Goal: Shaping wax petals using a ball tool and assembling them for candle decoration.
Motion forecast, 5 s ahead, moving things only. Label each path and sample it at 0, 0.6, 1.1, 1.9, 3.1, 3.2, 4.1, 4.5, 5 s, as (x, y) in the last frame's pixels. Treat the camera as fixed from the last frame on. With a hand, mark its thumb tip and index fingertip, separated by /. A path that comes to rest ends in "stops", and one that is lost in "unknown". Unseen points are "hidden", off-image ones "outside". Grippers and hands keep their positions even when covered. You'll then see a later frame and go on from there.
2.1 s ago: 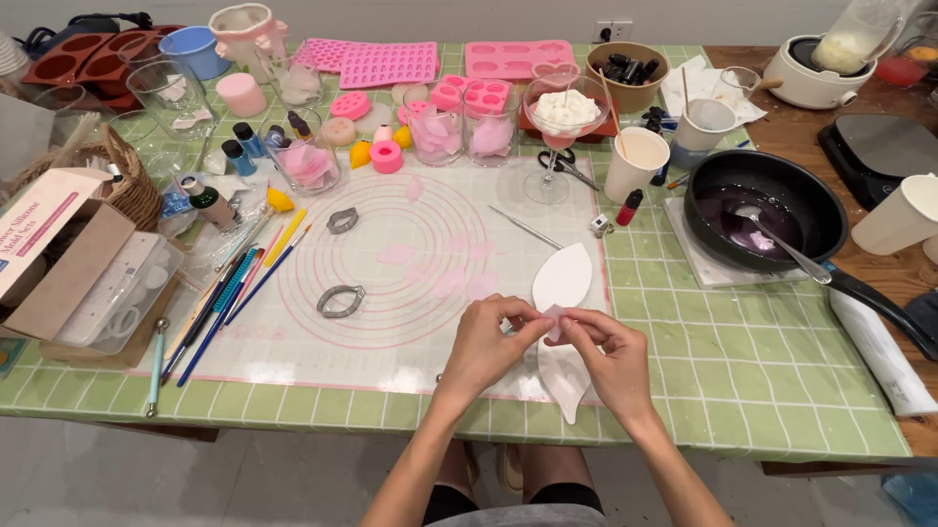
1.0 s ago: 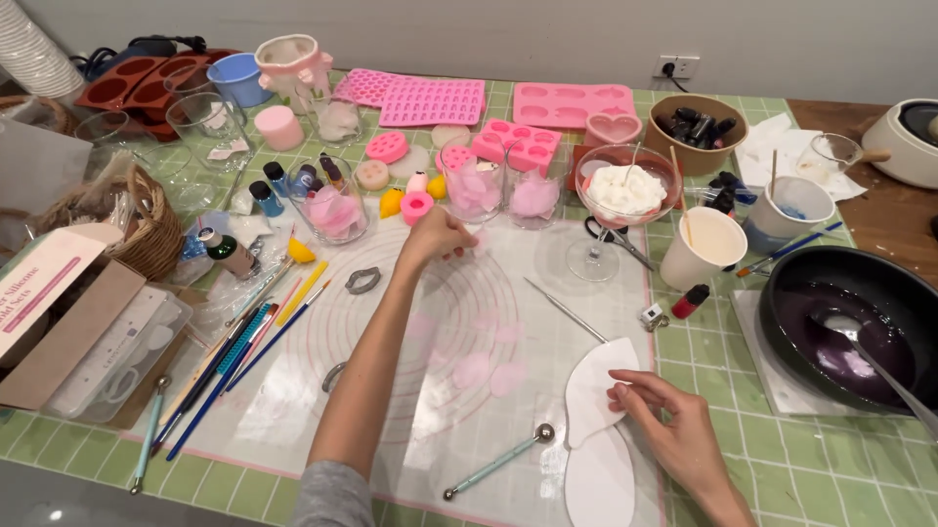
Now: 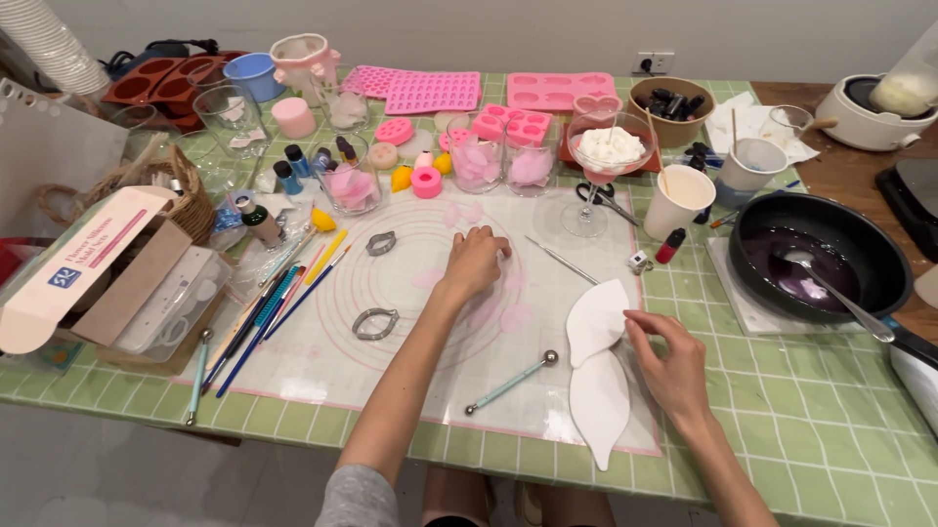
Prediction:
pink wax petal: hidden hidden (503, 264) (604, 418) (604, 418) (606, 417) (600, 413) stops
left hand: (488, 264)/(506, 255) (494, 267)/(504, 256) (499, 263)/(503, 261) (603, 397)/(604, 398) (596, 394)/(600, 392) (601, 398)/(603, 399) (590, 389)/(595, 386) (596, 419)/(596, 399) (596, 356)/(591, 342)
right hand: (631, 326)/(628, 311) (639, 332)/(637, 317) (646, 331)/(641, 318) (640, 432)/(632, 413) (615, 454)/(607, 433) (616, 454)/(610, 433) (613, 456)/(606, 437) (611, 456)/(610, 434) (613, 449)/(608, 425)

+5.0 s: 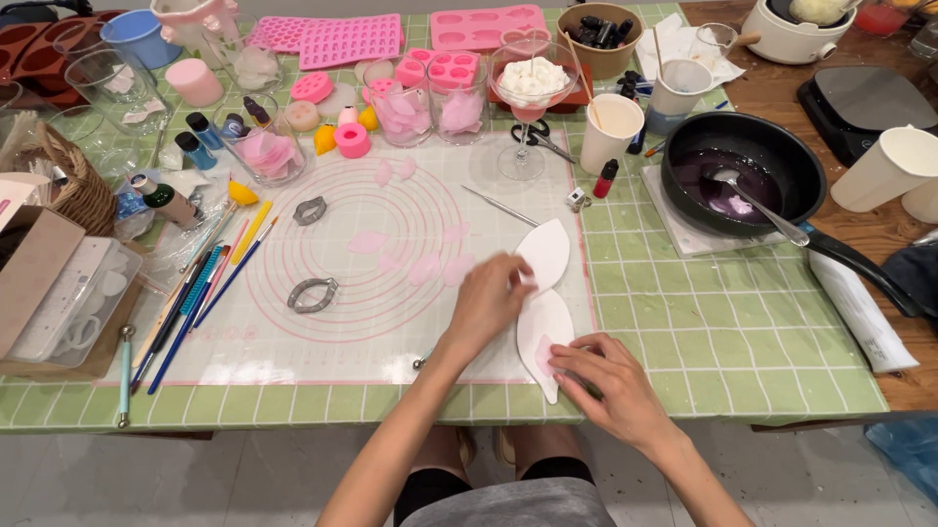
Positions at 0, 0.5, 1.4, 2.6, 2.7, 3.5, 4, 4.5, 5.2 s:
white leaf veiner, top half: (544, 255) (556, 282) (546, 332) (545, 323) (543, 324) (545, 323) stops
left hand: (539, 298)/(532, 285) (543, 268)/(537, 240) (538, 351)/(529, 318) (535, 373)/(535, 362) (537, 381)/(533, 368) (548, 379)/(551, 356) (565, 381)/(557, 354) (551, 383)/(550, 355) (544, 375)/(540, 351)
right hand: (561, 383)/(554, 361) (598, 305)/(586, 287) (567, 334)/(574, 315) (566, 381)/(559, 358) (566, 379)/(559, 360) (568, 374)/(564, 351) (567, 372)/(564, 353) (567, 370)/(563, 351) (567, 363)/(563, 345)

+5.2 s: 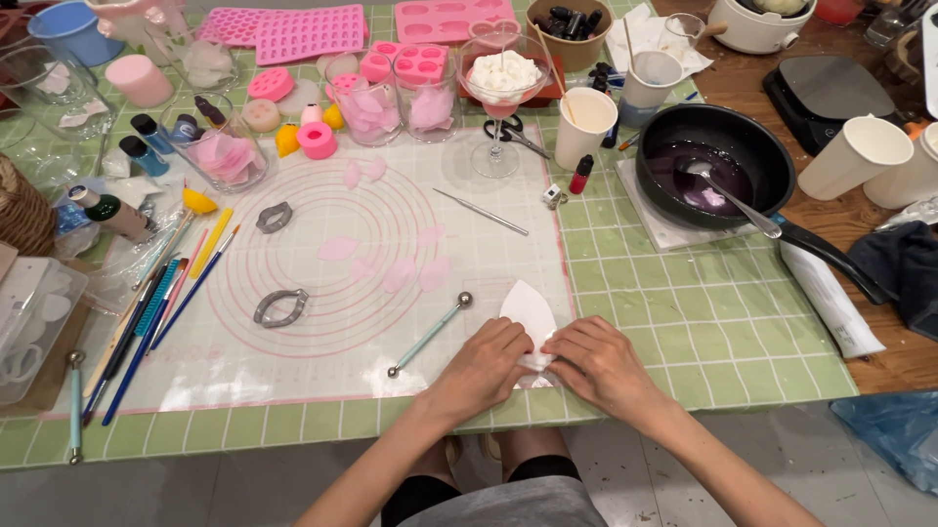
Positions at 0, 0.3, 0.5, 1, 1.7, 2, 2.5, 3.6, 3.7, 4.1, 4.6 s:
left hand: (530, 381)/(525, 358) (517, 365)/(525, 362) (533, 369)/(532, 354) (537, 363)/(544, 350) (520, 358)/(533, 346) (517, 371)/(529, 337) (521, 367)/(531, 345) (527, 368)/(532, 344) (526, 368)/(531, 346) (512, 358)/(524, 348) (518, 362)/(523, 358)
right hand: (552, 368)/(548, 350) (546, 384)/(545, 346) (553, 369)/(545, 347) (551, 366)/(544, 346) (553, 361)/(542, 341) (560, 358)/(543, 340) stops

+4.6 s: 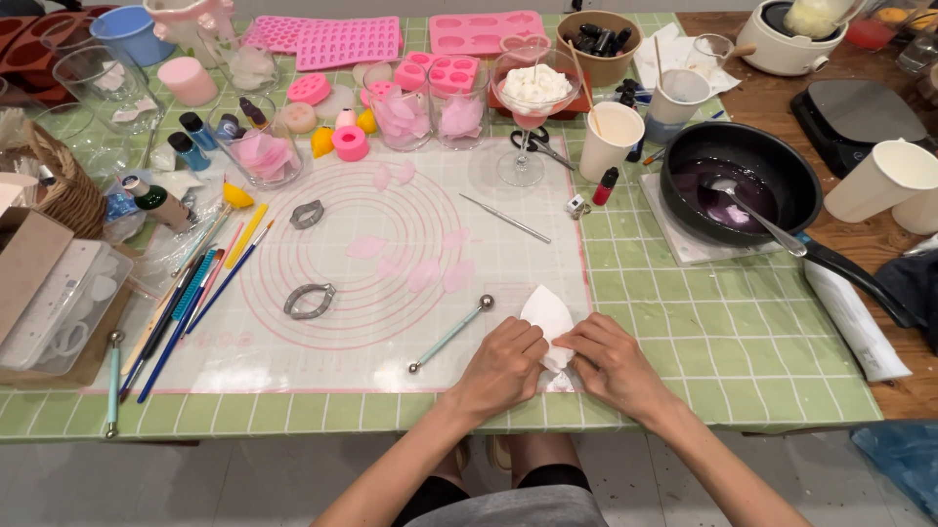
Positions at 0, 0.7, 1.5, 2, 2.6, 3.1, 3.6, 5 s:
white leaf veiner, top half: (548, 326) (552, 326) (553, 326) (553, 327) (555, 328) (557, 335) (548, 236) (546, 276)
left hand: (533, 363)/(538, 359) (553, 376)/(549, 353) (565, 368)/(562, 346) (570, 367)/(561, 347) (567, 362)/(543, 359) (554, 391)/(547, 380) (546, 237)/(536, 229) (534, 372)/(535, 358)
right hand: (576, 359)/(560, 341) (573, 363)/(565, 349) (572, 363)/(566, 348) (574, 365)/(569, 349) (581, 379)/(562, 380) (578, 387)/(555, 381) (558, 395)/(545, 374) (551, 379)/(546, 370)

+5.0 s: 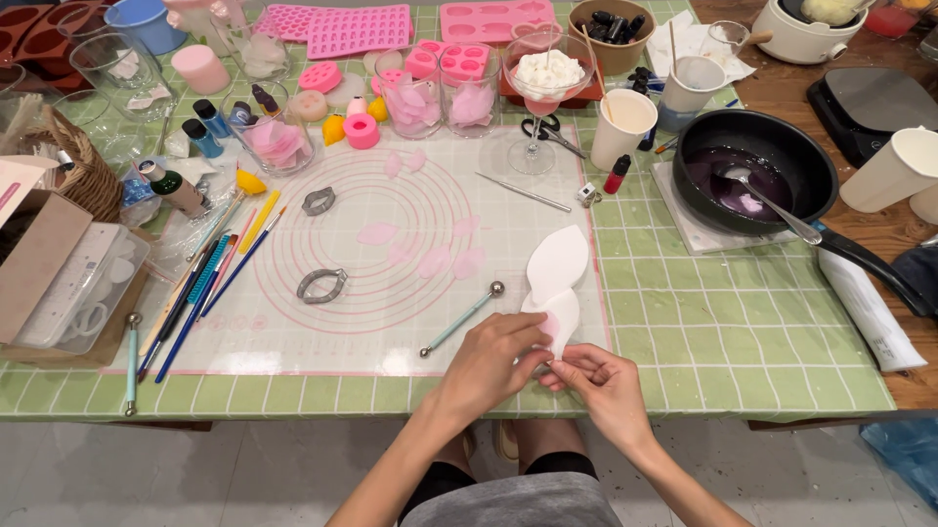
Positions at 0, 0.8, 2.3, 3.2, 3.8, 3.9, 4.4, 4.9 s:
pink wax petal: (550, 328) (557, 338) (600, 345) stops
teal ball tool with steel ends: (462, 319) (462, 319) (561, 353) (550, 356) (547, 349) (545, 348) (566, 373) (545, 343)
left hand: (543, 356)/(544, 342) (553, 354)/(549, 346) (558, 363)/(545, 357) (554, 366)/(539, 362) (547, 353)/(540, 359) (545, 349)/(541, 364) (563, 381)/(560, 367) (544, 349)/(550, 369)
right hand: (559, 364)/(554, 356) (570, 386)/(563, 372) (634, 283)/(561, 269) (637, 284)/(574, 272) (646, 292)/(579, 279) (646, 290)/(577, 280) (656, 287)/(571, 270) (657, 287)/(572, 269)

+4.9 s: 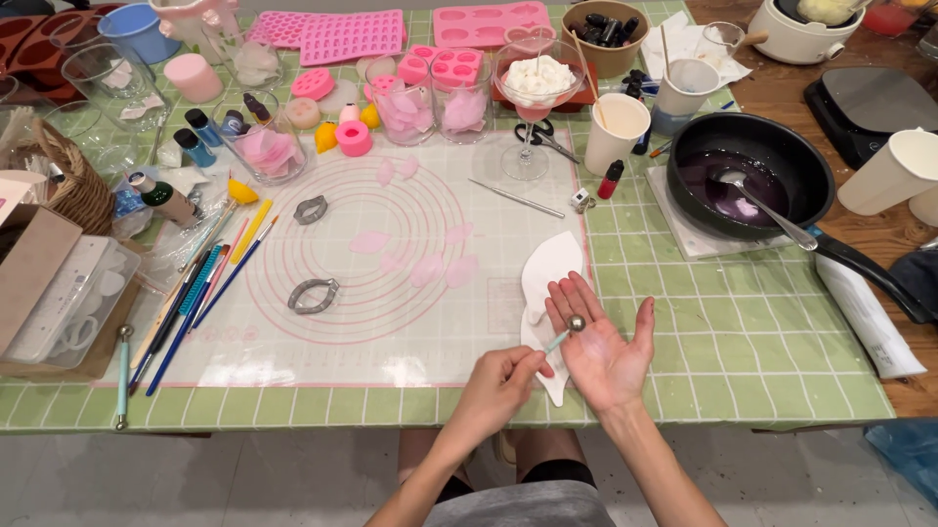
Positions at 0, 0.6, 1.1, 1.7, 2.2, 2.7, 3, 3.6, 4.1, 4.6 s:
pink wax petal: (598, 348) (600, 351) (595, 362) (522, 333) (532, 335) (531, 341) (528, 333) (527, 328) (484, 289) (362, 184)
teal ball tool with steel ends: (544, 351) (519, 350) (479, 339) stops
left hand: (542, 357)/(549, 378) (528, 345)/(536, 373) (524, 340)/(515, 330) (515, 323)/(504, 323) (515, 337)/(525, 321) (521, 330)/(524, 324) (513, 326)/(520, 312) (525, 328)/(522, 318) (478, 284)/(479, 281) (351, 180)/(351, 174)
right hand: (655, 294)/(569, 276) (657, 299)/(573, 276) (648, 303)/(569, 269) (534, 339)/(521, 327) (548, 338)/(529, 340) (540, 343)/(521, 343) (541, 339)/(522, 341) (538, 328)/(524, 318) (519, 321)/(514, 300) (574, 290)/(562, 283)

